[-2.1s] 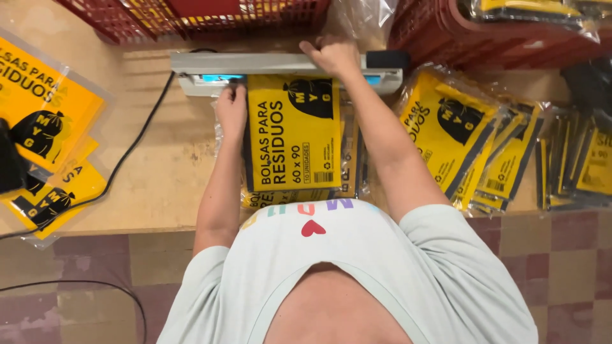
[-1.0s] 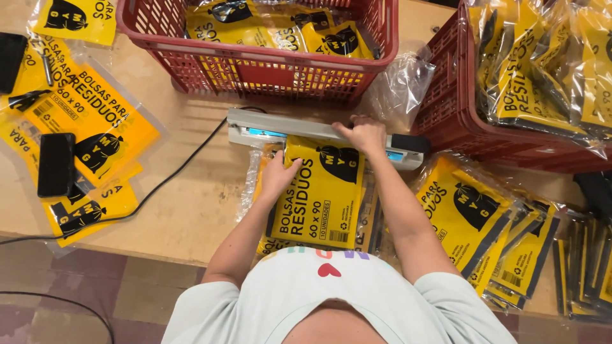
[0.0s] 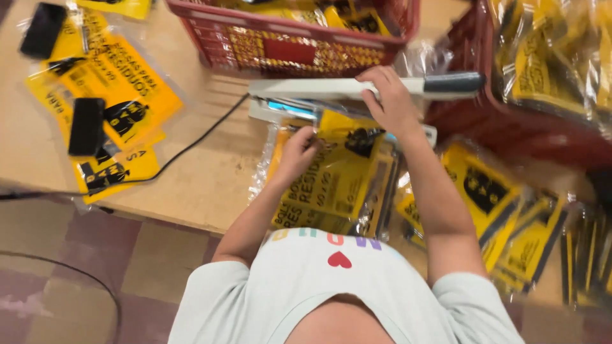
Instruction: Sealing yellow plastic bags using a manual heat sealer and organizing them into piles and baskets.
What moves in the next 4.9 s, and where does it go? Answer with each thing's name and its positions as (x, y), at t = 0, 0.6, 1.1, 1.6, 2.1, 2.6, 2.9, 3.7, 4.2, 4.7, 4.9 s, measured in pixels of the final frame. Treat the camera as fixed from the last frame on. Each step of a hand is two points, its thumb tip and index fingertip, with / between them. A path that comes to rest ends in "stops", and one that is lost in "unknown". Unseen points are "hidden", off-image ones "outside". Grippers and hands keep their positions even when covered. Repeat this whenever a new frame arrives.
white manual heat sealer: (349, 103) (335, 119) (335, 119) (335, 119) (335, 119) (340, 106) (338, 117) (343, 119) (342, 115) (350, 110) (351, 119)
yellow 60x90 bag packet: (330, 172) (330, 201) (415, 213) (448, 208) stops
yellow 60x90 bag packet: hidden (340, 160) (340, 160) (327, 190) (335, 165) (330, 163) (331, 170) (334, 167) (331, 166) (338, 164) (335, 171)
left hand: (323, 142)/(323, 134) (305, 173)/(305, 173) (296, 159)/(300, 162) (298, 145)/(297, 148) (300, 114)/(301, 120) (294, 110)/(297, 118) (294, 114)/(295, 120) (315, 143)/(303, 149) (323, 142)/(305, 146) (315, 145)/(319, 145) (310, 154)/(313, 154)
right hand: (364, 89)/(358, 81) (366, 172)/(365, 174) (455, 188)/(457, 185) (381, 170)/(386, 170) (387, 128)/(390, 128) (354, 75)/(366, 78) (353, 94)/(365, 99) (344, 103)/(361, 103) (348, 103)/(364, 102) (359, 92)/(355, 91) (359, 121)/(357, 117)

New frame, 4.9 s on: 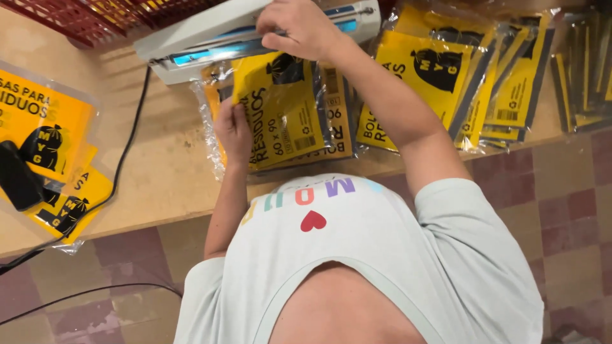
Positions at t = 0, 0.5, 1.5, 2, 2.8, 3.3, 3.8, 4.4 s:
white manual heat sealer: (258, 36) (258, 36) (248, 32) (250, 19) stops
yellow 60x90 bag packet: (279, 107) (299, 140) (434, 53) stops
red plastic basket: (100, 17) (100, 17) (100, 17) outside outside outside outside outside
left hand: (236, 104)/(242, 101) (257, 151)/(261, 158) (200, 129)/(196, 122) outside outside outside outside outside
right hand: (262, 41)/(267, 35) (359, 109)/(359, 98) (302, 21)/outside outside outside outside outside outside

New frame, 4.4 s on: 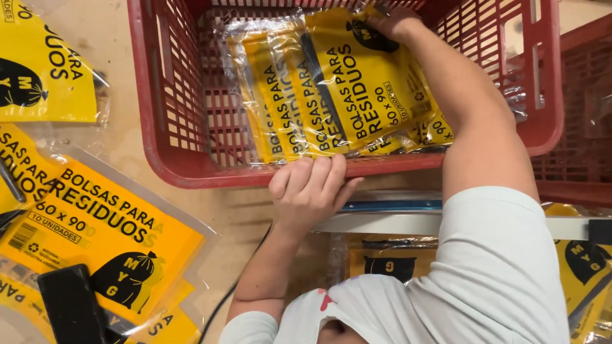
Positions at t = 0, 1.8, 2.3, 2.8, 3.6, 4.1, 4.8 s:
yellow 60x90 bag packet: (368, 76) hidden hidden (258, 290) (252, 254) (249, 282) outside
yellow 60x90 bag packet: hidden hidden hidden (297, 319) (269, 310) stops
stack of yellow bag packets: (292, 91) hidden outside (254, 328) (252, 300) (240, 333) (240, 333)
red plastic basket: (344, 81) (348, 119) hidden hidden hidden hidden (468, 305)
left hand: (361, 178)/(338, 159) (366, 176)/(320, 127) outside (244, 342)/outside (198, 267)/(171, 280) (179, 300)/(185, 302) outside

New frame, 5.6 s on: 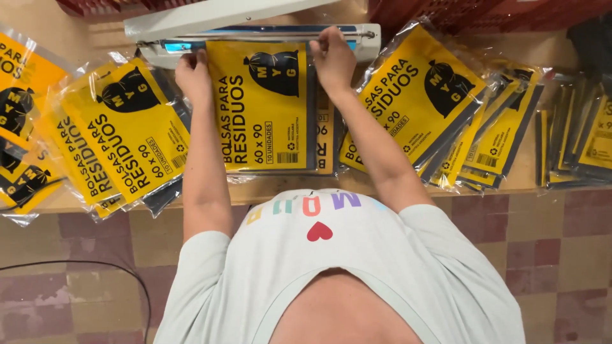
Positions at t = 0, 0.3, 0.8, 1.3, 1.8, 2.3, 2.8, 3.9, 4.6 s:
white manual heat sealer: (258, 31) (257, 34) (256, 39) (258, 46) (258, 48) (262, 44) (251, 39) stops
yellow 60x90 bag packet: (263, 105) (261, 103) (260, 107) (260, 111) (259, 111) (262, 107) (260, 105) (436, 102) (449, 101)
left hand: (200, 53)/(205, 57) (193, 47)/(202, 51) (187, 51)/(200, 58) (224, 82)/(219, 98) (241, 82)/(223, 97) (241, 90)/(232, 94) (229, 92)/(226, 84) (128, 138)/(128, 139) (75, 111)/(75, 122)

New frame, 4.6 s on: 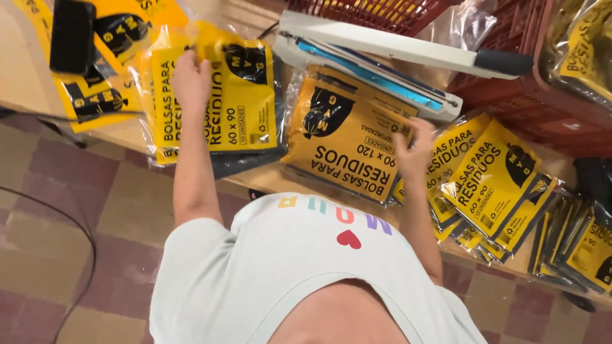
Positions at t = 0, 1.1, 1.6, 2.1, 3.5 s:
yellow 60x90 bag packet: (229, 96) (349, 130) (355, 124) (350, 125) (357, 128)
left hand: (201, 62)/(197, 71) (323, 86)/(316, 99) (316, 74)/(310, 94) (313, 74)/(314, 93) (98, 37)/(49, 22)
right hand: (396, 133)/(403, 122) (411, 102)/(408, 106) (422, 81)/(425, 87) (395, 44)/(400, 33) (394, 55)/(398, 70)

